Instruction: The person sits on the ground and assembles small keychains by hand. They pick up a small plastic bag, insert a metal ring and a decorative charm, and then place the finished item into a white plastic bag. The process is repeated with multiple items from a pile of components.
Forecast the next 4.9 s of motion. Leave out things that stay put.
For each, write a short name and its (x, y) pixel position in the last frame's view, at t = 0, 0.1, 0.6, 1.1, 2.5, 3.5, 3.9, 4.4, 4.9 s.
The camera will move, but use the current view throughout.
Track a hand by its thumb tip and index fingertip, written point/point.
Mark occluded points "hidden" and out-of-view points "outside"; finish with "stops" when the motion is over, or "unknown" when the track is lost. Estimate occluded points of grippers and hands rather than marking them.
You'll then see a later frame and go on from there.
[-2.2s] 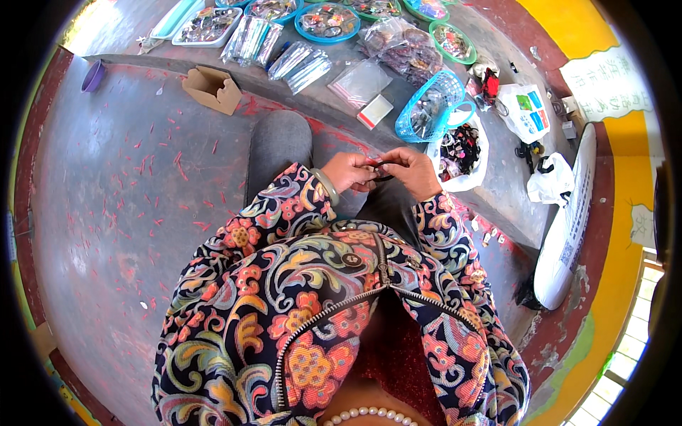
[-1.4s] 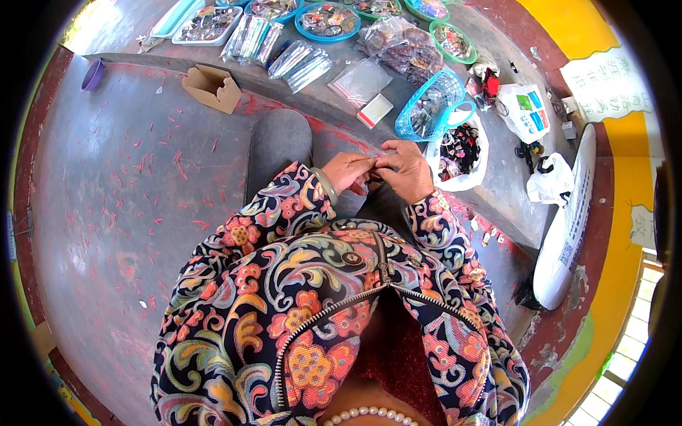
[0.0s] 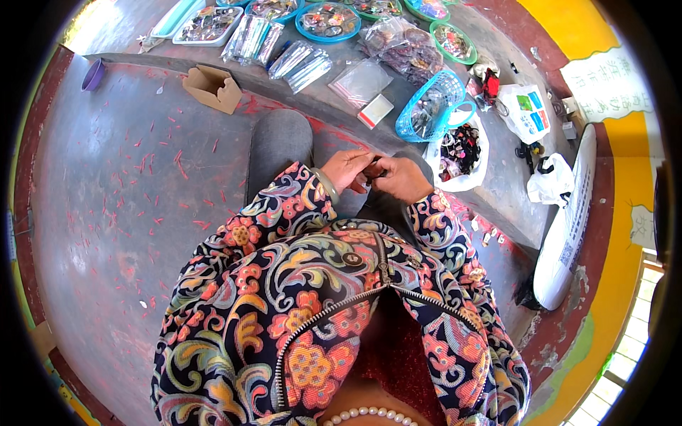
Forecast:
dark hair tie with bow charm: (374, 168) (373, 168) (372, 168) (372, 167) (371, 159) (372, 154) (369, 139) (385, 152) (376, 162)
small clear plastic bag: (365, 179) (365, 179) (365, 173) (365, 167) (370, 159) (370, 155) (368, 137) (385, 149) (377, 160)
left hand: (371, 154)/(380, 163) (369, 154)/(378, 163) (373, 156)/(382, 163) (367, 148)/(370, 149) (372, 165)/(377, 159) (367, 152)/(367, 152) (361, 142)/(366, 140) (368, 150)/(371, 135) (365, 150)/(374, 147)
right hand: (378, 182)/(371, 175) (376, 178)/(370, 174) (376, 187)/(368, 185) (375, 175)/(371, 179) (389, 163)/(384, 169) (396, 154)/(386, 152) (386, 144)/(379, 137) (399, 147)/(389, 147) (388, 153)/(383, 150)

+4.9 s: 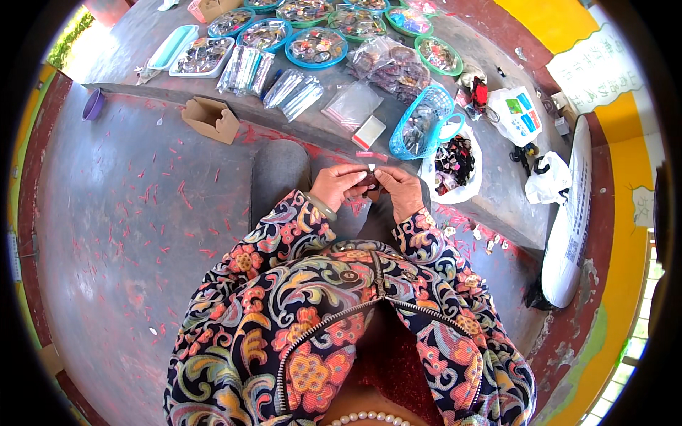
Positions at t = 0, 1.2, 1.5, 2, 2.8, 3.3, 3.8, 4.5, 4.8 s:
dark hair tie with bow charm: (370, 183) (364, 192) (363, 192) (357, 193) hidden hidden hidden (358, 192) (356, 196)
small clear plastic bag: (370, 181) (365, 188) (365, 187) (359, 189) (360, 200) (360, 201) (360, 202) (360, 193) (358, 193)
thin adhesive backing strip: hidden hidden hidden hidden hidden hidden hidden (369, 179) (395, 173)
left hand: (358, 173)/(366, 169) (355, 173)/(360, 171) (355, 172)/(360, 171) (354, 172)/(360, 170) (357, 186)/(365, 180) (361, 187)/(367, 181) (361, 188)/(365, 184) (359, 181)/(364, 181) (353, 175)/(360, 176)
right hand: (380, 173)/(375, 171) (381, 175)/(378, 175) (384, 174)/(379, 176) (386, 170)/(385, 165) (370, 182)/(367, 177) (371, 183)/(371, 180) (370, 183)/(370, 182) (377, 177)/(377, 176) (413, 172)/(412, 171)

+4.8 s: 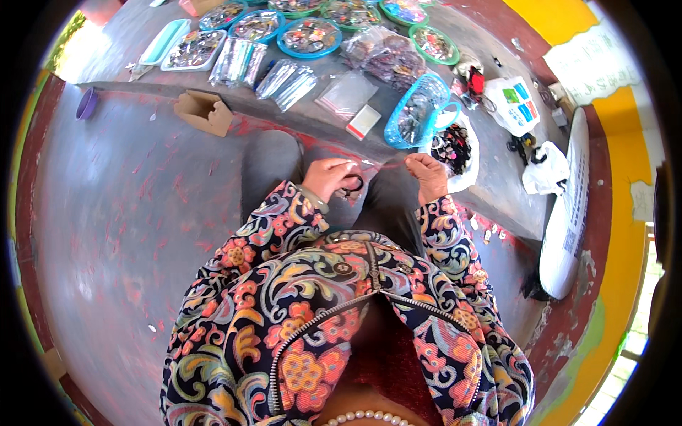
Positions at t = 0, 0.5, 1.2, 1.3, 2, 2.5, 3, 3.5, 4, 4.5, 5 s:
dark hair tie with bow charm: (351, 185) (349, 187) (352, 186) (353, 186) (356, 187) (358, 188) (362, 188) (362, 191) (363, 191) (363, 191) (358, 186)
right hand: (408, 161)/(407, 160) (462, 230)/(465, 228) (466, 227)/(463, 225) (469, 220)/(468, 217) (447, 188)/(443, 183) (369, 171)/(367, 169) (371, 171)/(369, 170) (373, 173)/(369, 165) (376, 172)/(373, 166) (376, 173)/(374, 172) (380, 167)/(374, 156)

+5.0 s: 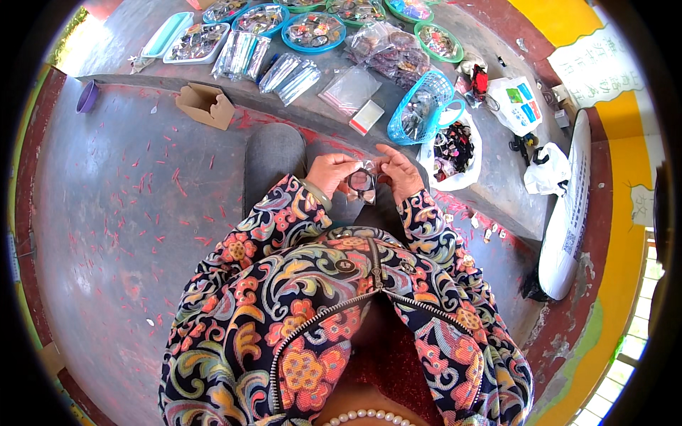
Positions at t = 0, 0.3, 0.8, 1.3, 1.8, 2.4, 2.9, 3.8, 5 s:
dark hair tie with bow charm: (361, 182) (362, 186) (364, 188) (364, 190) (365, 194) (357, 162) (373, 169) (371, 172) (364, 171)
small clear plastic bag: (361, 181) (362, 185) (364, 187) (364, 188) (365, 193) (355, 159) (367, 169) (370, 172) (364, 169)
left hand: (358, 163)/(361, 166) (361, 167)/(363, 170) (359, 164)/(364, 172) (365, 170)/(368, 174) (365, 176)/(365, 178) (345, 149)/(355, 150) (355, 160)/(359, 160) (358, 167)/(365, 168) (359, 161)/(363, 164)
right hand: (384, 163)/(378, 152) (373, 166)/(371, 165) (374, 166)/(374, 170) (374, 170)/(376, 173) (374, 169)/(375, 174) (380, 164)/(375, 163) (385, 165)/(381, 162) stops

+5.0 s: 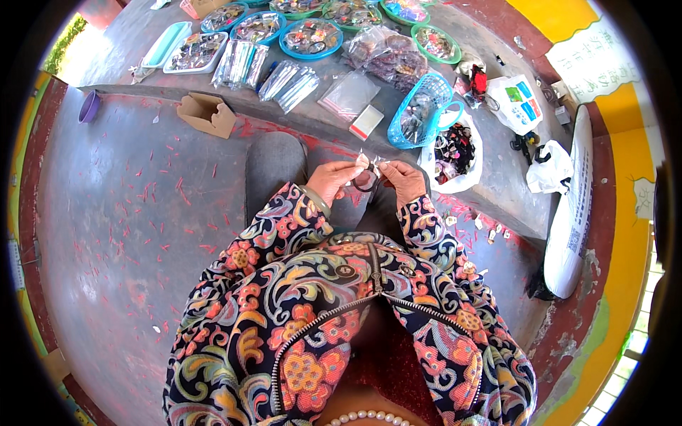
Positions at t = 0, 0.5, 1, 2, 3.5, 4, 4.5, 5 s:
dark hair tie with bow charm: (364, 177) (362, 183) (365, 187) (361, 196) (364, 198) (366, 194) stops
small clear plastic bag: (364, 175) (362, 180) (364, 186) (361, 194) (364, 197) (369, 187) stops
right hand: (384, 164)/(380, 168) (379, 170)/(375, 169) (377, 169)/(374, 169) (370, 173)/(367, 172) (372, 174)/(370, 177) (395, 157)/(390, 159) (378, 169)/(375, 171) (378, 169)/(375, 172)

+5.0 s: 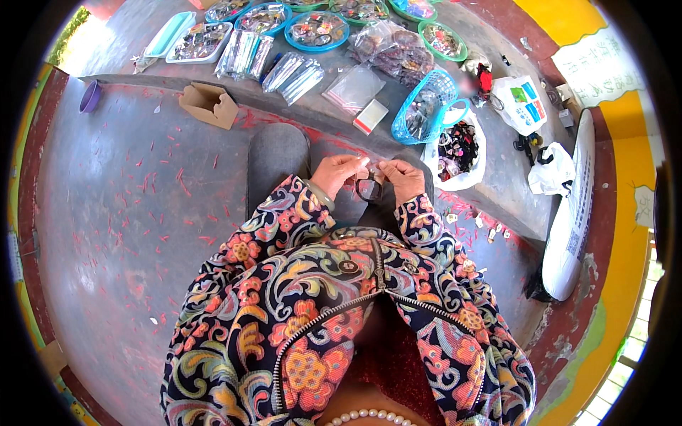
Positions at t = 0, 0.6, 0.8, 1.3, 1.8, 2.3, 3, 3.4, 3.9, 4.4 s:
dark hair tie with bow charm: (368, 186) (371, 185) (365, 173) (377, 156) (369, 159) (374, 170) (370, 171) stops
small clear plastic bag: (368, 182) (371, 177) (369, 170) (378, 165) (369, 161) (374, 171) (370, 172) stops
left hand: (362, 162)/(366, 167) (369, 176)/(373, 176) (365, 171)/(367, 170) (360, 164)/(370, 147) (359, 161)/(365, 161) (365, 165)/(372, 164) (358, 156)/(366, 159) stops
right hand: (382, 163)/(379, 166) (388, 162)/(384, 164) (396, 155)/(387, 159) (394, 159)/(385, 165) (382, 166)/(380, 162) (391, 160)/(388, 159) (388, 160)/(385, 159) (378, 165)/(375, 163) (379, 165)/(377, 166) (387, 160)/(382, 165)

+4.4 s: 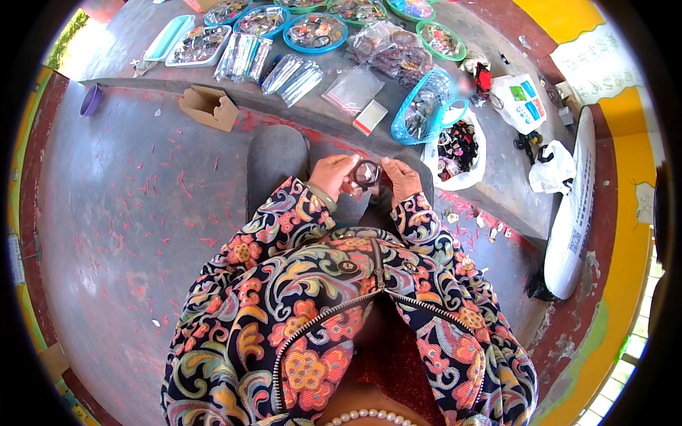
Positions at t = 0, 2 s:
left hand: (352, 156)/(359, 162) (361, 172)/(366, 178)
right hand: (384, 161)/(379, 165) (435, 111)/(443, 119)

